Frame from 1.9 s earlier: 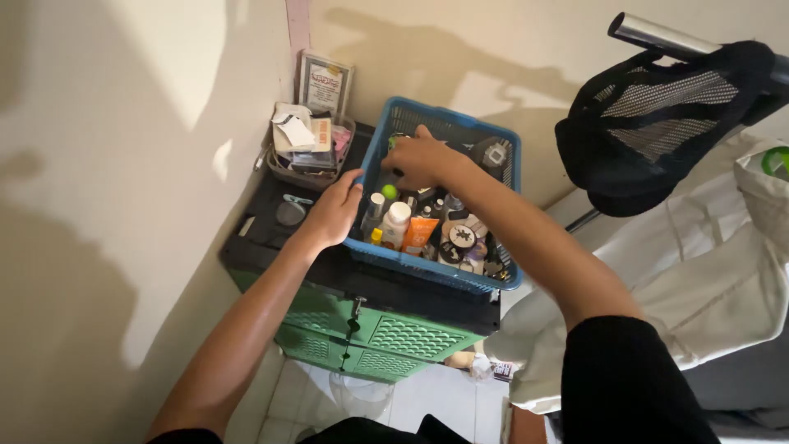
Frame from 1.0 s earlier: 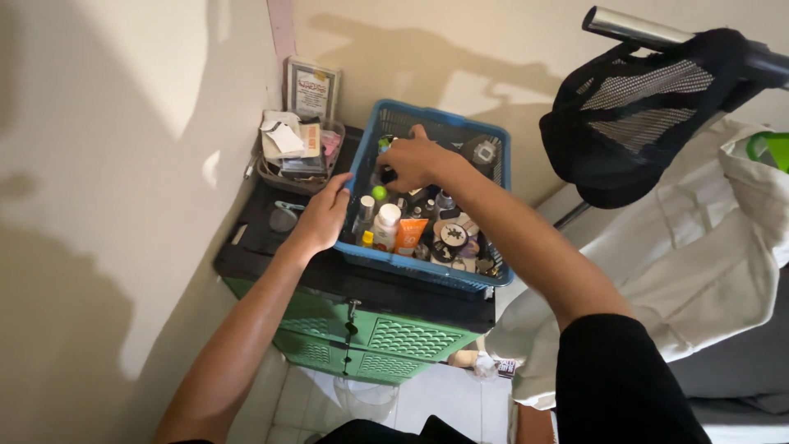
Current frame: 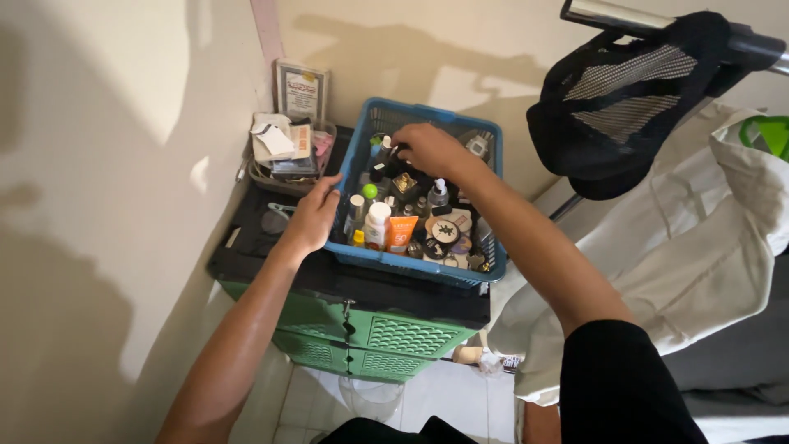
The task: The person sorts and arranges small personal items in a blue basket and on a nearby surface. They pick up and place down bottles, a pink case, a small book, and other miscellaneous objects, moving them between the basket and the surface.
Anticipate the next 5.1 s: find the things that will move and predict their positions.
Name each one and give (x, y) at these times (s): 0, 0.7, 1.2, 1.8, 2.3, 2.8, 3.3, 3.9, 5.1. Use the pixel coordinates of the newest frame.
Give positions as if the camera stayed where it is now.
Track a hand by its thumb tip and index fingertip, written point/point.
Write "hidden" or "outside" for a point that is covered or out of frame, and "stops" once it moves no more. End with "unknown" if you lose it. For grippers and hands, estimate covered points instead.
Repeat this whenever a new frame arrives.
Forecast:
round white badge with black emblem: (445, 231) (445, 231) (445, 231) (445, 231) (445, 231) (445, 231) (445, 231) (445, 230) (456, 209)
left hand: (336, 195)/(343, 179) (384, 158)/(381, 144) (384, 155)/(387, 144) (382, 153)/(379, 150) (381, 151)/(390, 144) (383, 149)/(396, 142) (381, 152)/(394, 145) (418, 227)/(418, 231) (426, 242)/(417, 233)
right hand: (396, 155)/(391, 146) (393, 171)/(394, 150) (386, 172)/(387, 147) (395, 168)/(396, 151) (385, 170)/(387, 154) (385, 171)/(389, 153) (410, 161)/(414, 149) (440, 227)/(429, 224) (453, 222)/(453, 204)

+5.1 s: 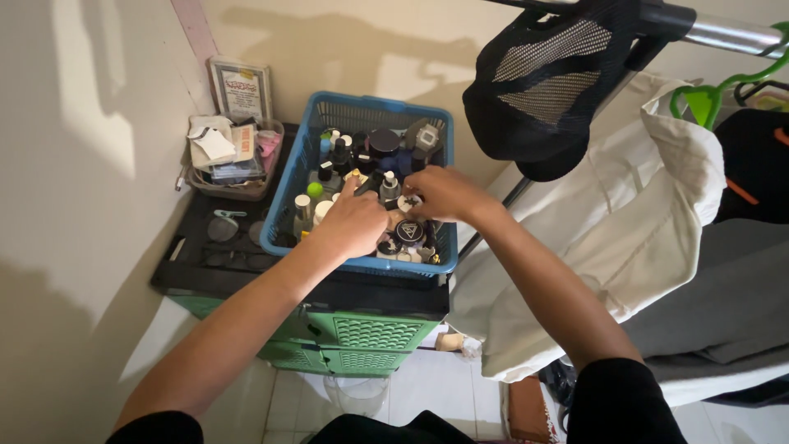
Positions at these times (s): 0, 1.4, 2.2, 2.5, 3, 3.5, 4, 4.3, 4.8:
left hand: (382, 240)/(372, 231) (422, 258)/(420, 258) (302, 204)/(303, 193) (256, 225)/(258, 211) (274, 248)/(279, 239) (272, 238)/(276, 231) (253, 224)/(275, 218) (259, 229)/(276, 223) (258, 238)/(267, 234)
right hand: (406, 218)/(406, 199) (447, 268)/(438, 259) (430, 173)/(434, 165) (472, 183)/(467, 177) (440, 169)/(424, 178) (436, 174)/(418, 181) (442, 178)/(420, 183) (442, 181)/(419, 185) (480, 228)/(494, 214)

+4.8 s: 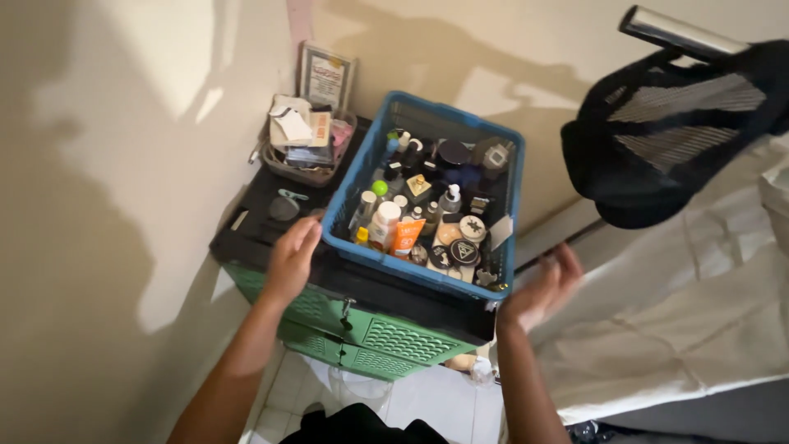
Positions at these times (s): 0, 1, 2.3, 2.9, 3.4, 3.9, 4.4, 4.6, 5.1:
light blue clothespin: (292, 197) (292, 197) hidden (310, 192) (320, 192) (330, 192) stops
left hand: (321, 223)/(328, 220) (286, 217)/(290, 204) (298, 188)/(298, 191) (298, 194)/(295, 193) (335, 200)/(325, 196) (277, 227)/(278, 215) (278, 228)/(277, 213) (277, 250)/(277, 221) (273, 233)/(273, 212)
right hand: (545, 259)/(562, 248) (269, 273)/(279, 238) (272, 271)/(289, 235) (273, 271)/(290, 234) (275, 274)/(290, 238) (270, 274)/(289, 236) (263, 280)/(286, 239) (267, 283)/(284, 249) (271, 278)/(295, 242)

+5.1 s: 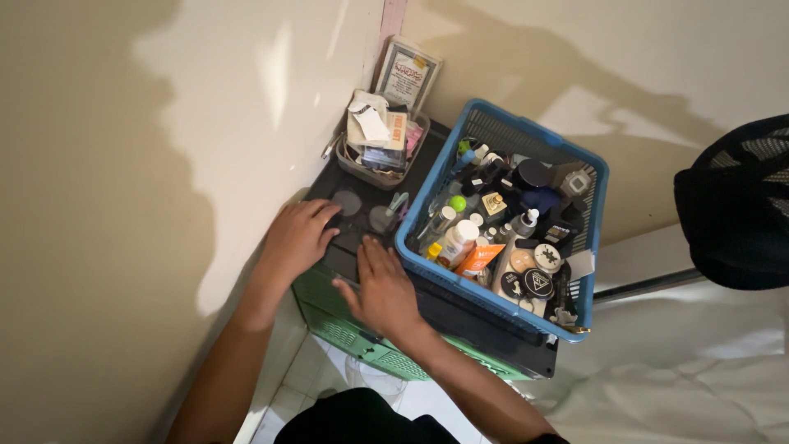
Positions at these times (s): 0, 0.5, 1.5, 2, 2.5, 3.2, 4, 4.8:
orange sunscreen tube: (480, 258) (480, 258) (480, 258) (480, 258) (480, 258) (478, 259) (511, 241) (518, 235)
left hand: (336, 233)/(338, 211) (343, 218)/(343, 192) (374, 300)/(355, 255) (397, 328)/(413, 309) (416, 394)/(432, 353) (433, 239)/(434, 237) (458, 242)/(457, 233) (461, 243)/(458, 230)
right hand: (335, 282)/(360, 248) (336, 285)/(358, 241) (422, 322)/(423, 306) (412, 361)/(417, 341) (451, 358)/(432, 297) (504, 262)/(507, 242) (528, 239)/(525, 232) (533, 234)/(531, 226)

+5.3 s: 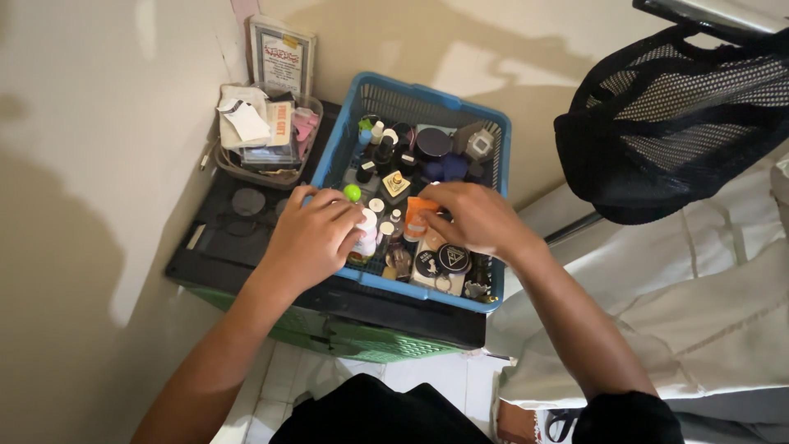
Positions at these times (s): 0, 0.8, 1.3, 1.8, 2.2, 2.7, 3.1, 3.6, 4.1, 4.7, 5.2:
folded white paper: hidden hidden (492, 233) (497, 233) (495, 234) (499, 211) (525, 207) (464, 252) (421, 238) (412, 218) (406, 224)
black plastic blister pack: hidden hidden hidden hidden hidden hidden hidden hidden hidden (478, 277) (411, 271)
left hand: (362, 233)/(360, 219) (368, 237)/(365, 223) (450, 301)/(397, 295) (453, 310)/(398, 293) (462, 311)/(406, 286) (461, 312)/(407, 282) (457, 311)/(405, 289) (451, 264)/(437, 259) (412, 244)/(404, 254) (406, 233)/(401, 233) (407, 273)/(389, 271)
right hand: (424, 216)/(420, 203) (441, 214)/(439, 196) (487, 209)/(486, 213) (497, 203)/(496, 211) (494, 219)/(506, 219) (512, 195)/(523, 205) (553, 213)/(551, 221) (478, 236)/(482, 236) (481, 242)/(491, 253) (504, 263)/(516, 263) (419, 249)/(428, 249)

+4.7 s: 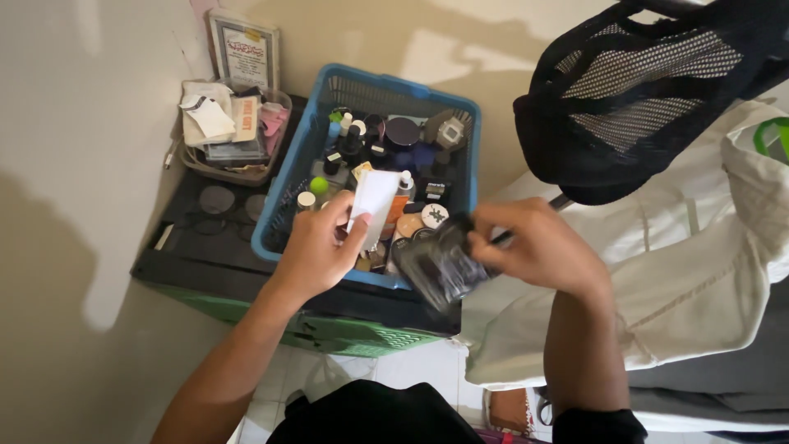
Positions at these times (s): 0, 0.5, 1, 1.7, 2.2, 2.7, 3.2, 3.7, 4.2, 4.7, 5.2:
folded white paper: (374, 206) (371, 212) (351, 118) (370, 28) (370, 48) (373, 56) (363, 72) (364, 83) (360, 89) (349, 85) (338, 80)
black plastic blister pack: (444, 263) (378, 260) (362, 162) (369, 71) (370, 79) (367, 82) (360, 94) (356, 100) (351, 100) (354, 102) (353, 95)
left hand: (372, 222)/(367, 223) (374, 262)/(357, 261) (351, 158)/(338, 176) (364, 82)/(354, 94) (340, 102)/(331, 103) (352, 117)/(349, 125) (342, 128)/(342, 130) (342, 140)/(345, 134) (339, 140)/(341, 134) (334, 134)/(338, 127) (336, 122)/(341, 112)
right hand: (468, 247)/(480, 247) (384, 238)/(393, 237) (360, 185)/(353, 138) (373, 78)/(377, 52) (371, 80)/(376, 53) (369, 87)/(375, 62) (366, 96)/(366, 70) (364, 105)/(360, 84) (357, 109)/(351, 93) (358, 107)/(350, 77) (357, 101)/(345, 74)

